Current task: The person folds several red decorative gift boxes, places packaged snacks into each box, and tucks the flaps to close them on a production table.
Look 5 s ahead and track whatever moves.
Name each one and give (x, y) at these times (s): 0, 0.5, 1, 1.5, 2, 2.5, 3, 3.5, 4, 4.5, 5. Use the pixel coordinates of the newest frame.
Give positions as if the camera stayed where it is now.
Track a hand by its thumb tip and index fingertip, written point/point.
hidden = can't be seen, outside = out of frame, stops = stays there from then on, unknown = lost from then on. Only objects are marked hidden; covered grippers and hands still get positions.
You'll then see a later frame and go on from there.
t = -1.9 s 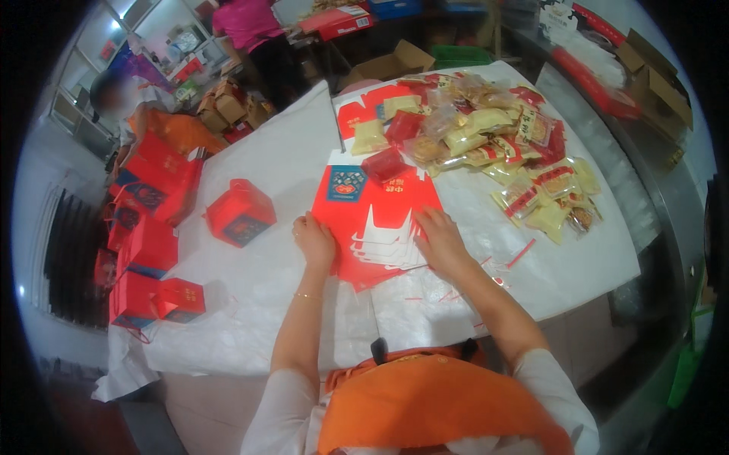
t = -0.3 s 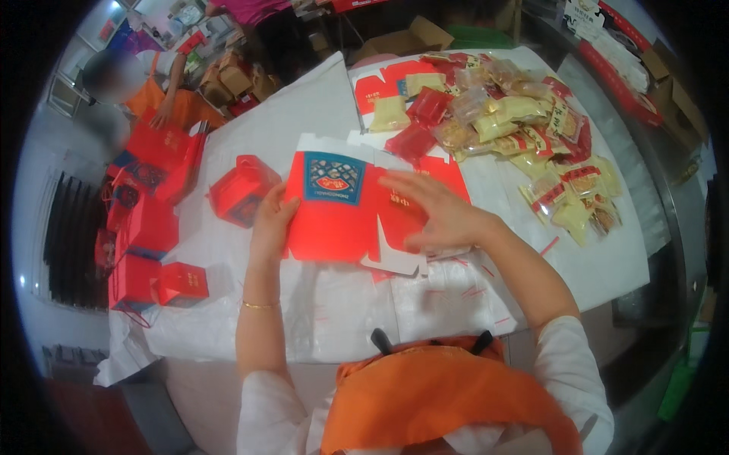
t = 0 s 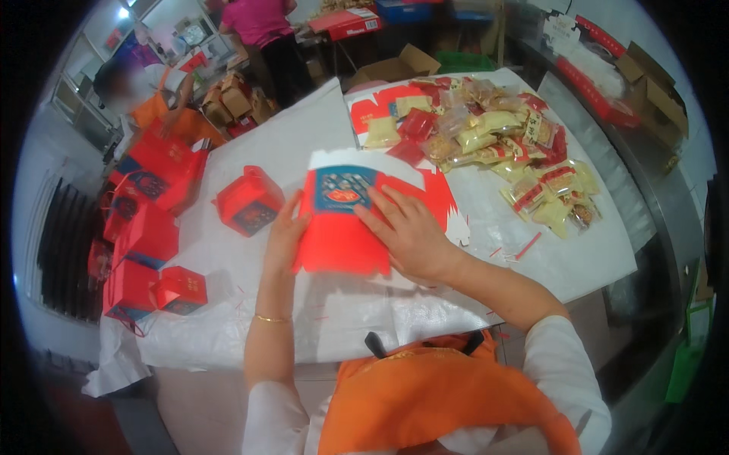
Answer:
red cardboard gift box: (355, 216) (392, 271) (400, 282) (403, 297) (422, 264) (385, 267) (381, 309) (353, 329) (414, 300) (393, 241) (401, 273)
left hand: (307, 212)/(301, 193) (304, 232)/(311, 209) (377, 302)/(337, 245) (387, 330)/(347, 267) (359, 315)/(334, 261) (246, 263)/(273, 226) (282, 273)/(337, 268) (301, 282)/(348, 271) (334, 257)/(355, 239) (404, 309)/(335, 242) (409, 316)/(357, 255)
right hand: (384, 248)/(360, 211) (356, 242)/(338, 219) (408, 238)/(406, 225) (407, 239)/(405, 234) (432, 210)/(425, 206) (395, 238)/(386, 234) (417, 316)/(408, 312) (409, 350)/(377, 254) (406, 250)/(394, 235) (423, 185)/(417, 161) (403, 226)/(408, 195)

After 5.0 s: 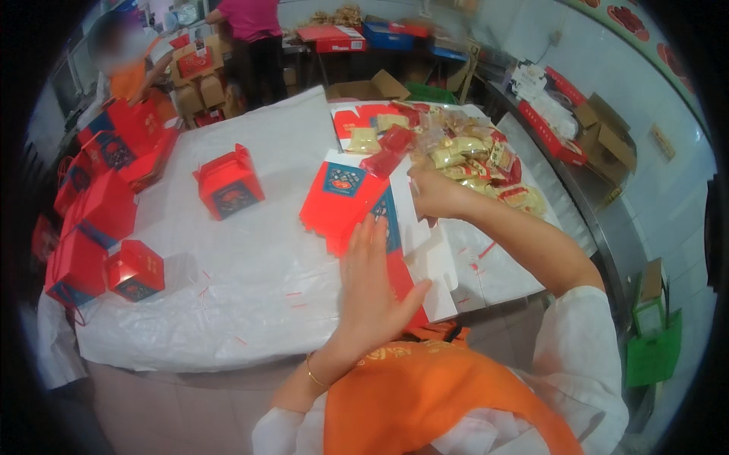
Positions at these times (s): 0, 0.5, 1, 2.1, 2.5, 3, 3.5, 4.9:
red cardboard gift box: (408, 245) (369, 251) (362, 278) (368, 301) (361, 304) (377, 308) (383, 315) (372, 274)
left hand: (416, 282)/(377, 221) (336, 259)/(333, 240) (319, 270)/(332, 260) (328, 303)/(291, 247) (298, 298)/(293, 250) (293, 288)/(326, 256) (342, 309)/(342, 286) (323, 254)/(325, 243)
right hand: (403, 209)/(403, 187) (412, 234)/(398, 189) (396, 222)/(383, 210) (403, 300)/(347, 262) (399, 302)/(346, 287) (409, 325)/(356, 295) (413, 311)/(369, 295) (386, 241)/(366, 223)

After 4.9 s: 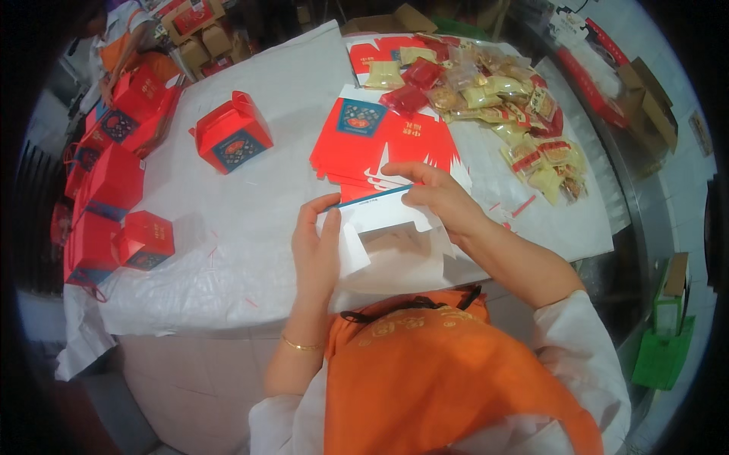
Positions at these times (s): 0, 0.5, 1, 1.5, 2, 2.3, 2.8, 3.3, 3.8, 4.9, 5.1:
red cardboard gift box: (390, 237) (381, 236) (366, 242) (343, 218) (352, 218) (353, 211) (360, 217) (356, 231) (355, 226) (350, 217) (362, 216)
left hand: (333, 212)/(335, 198) (329, 208)/(331, 199) (327, 211)/(327, 201) (286, 205)/(299, 218) (327, 198)/(312, 204) (326, 199)/(316, 193) (347, 216)/(324, 212) (319, 208)/(303, 230) (331, 254)/(322, 244) (294, 241)/(275, 218) (293, 257)/(268, 222)
right hand: (407, 199)/(383, 175) (429, 209)/(411, 210) (399, 208)/(400, 213) (369, 168)/(374, 174) (365, 192)/(373, 189) (365, 178)/(370, 167) (380, 208)/(384, 196) (426, 255)/(389, 218) (394, 237)/(392, 210) (394, 257)/(374, 196) (391, 250)/(344, 183)

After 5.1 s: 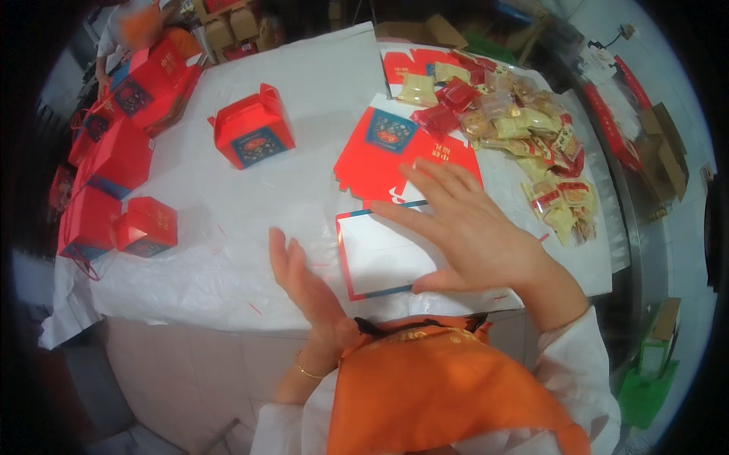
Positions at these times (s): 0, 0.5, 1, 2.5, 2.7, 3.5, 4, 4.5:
red cardboard gift box: (396, 248) (408, 267) (388, 267) (374, 251) (371, 259) (369, 259) (381, 254) (379, 252)
clear-wrapped brown pastry: (476, 124) (476, 124) (476, 124) (476, 124) (475, 127) (476, 186) (522, 197) (518, 200)
left hand: (322, 285)/(297, 243) (356, 302)/(320, 262) (352, 304)/(341, 270) (368, 300)/(359, 270) (369, 305)/(364, 278) (369, 305)/(340, 257) (380, 299)/(346, 247) (377, 299)/(368, 281)
right hand: (419, 284)/(383, 212) (404, 310)/(391, 261) (430, 276)/(418, 248) (458, 256)/(442, 202) (472, 153)/(470, 133) (476, 196)/(474, 189) (521, 200)/(527, 190) (519, 211)/(521, 196)

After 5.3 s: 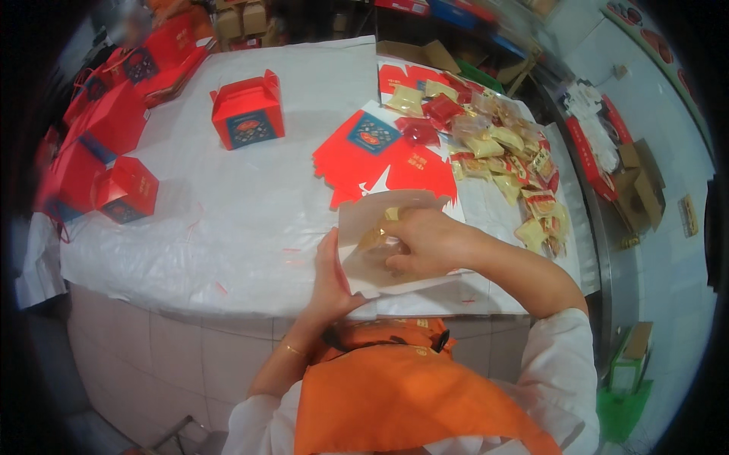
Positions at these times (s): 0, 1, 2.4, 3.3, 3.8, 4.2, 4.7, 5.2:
yellow snack packet with red stripe: (379, 233) (374, 233) (401, 258) (403, 251) hidden hidden hidden hidden
left hand: (380, 294)/(334, 230) (373, 288)/(331, 230) (370, 268)/(335, 213) (359, 262)/(340, 213) (349, 265)/(350, 227) (348, 256)/(344, 211) (347, 257)/(356, 230) (369, 264)/(374, 239)
right hand: (393, 263)/(385, 237) (382, 241)/(377, 236) (497, 250)/(444, 201) (420, 256)/(422, 178) (405, 256)/(387, 218) (406, 238)/(393, 212) (411, 227)/(396, 220) (402, 213)/(397, 203)

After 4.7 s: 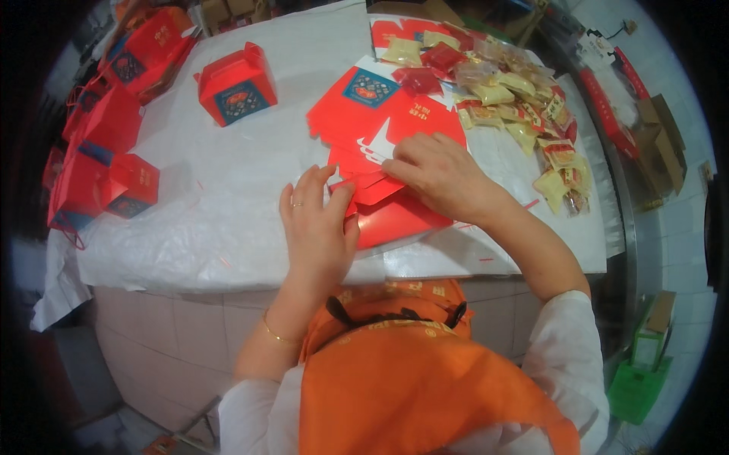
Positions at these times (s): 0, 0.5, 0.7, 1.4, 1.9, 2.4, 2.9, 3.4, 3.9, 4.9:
left hand: (344, 217)/(349, 186) (367, 222)/(368, 194) (365, 213)/(366, 200) (354, 214)/(362, 208) (367, 205)/(365, 191) (372, 206)/(365, 187) (371, 206)/(362, 192) (371, 199)/(376, 180) (372, 204)/(372, 184) (326, 215)/(323, 179)
right hand: (413, 179)/(393, 172) (399, 163)/(391, 152) (402, 172)/(394, 166) (416, 203)/(404, 193) (411, 199)/(398, 186) (417, 193)/(405, 180) (419, 193)/(399, 185) (418, 188)/(384, 182) (407, 199)/(384, 182) (375, 216)/(374, 212)

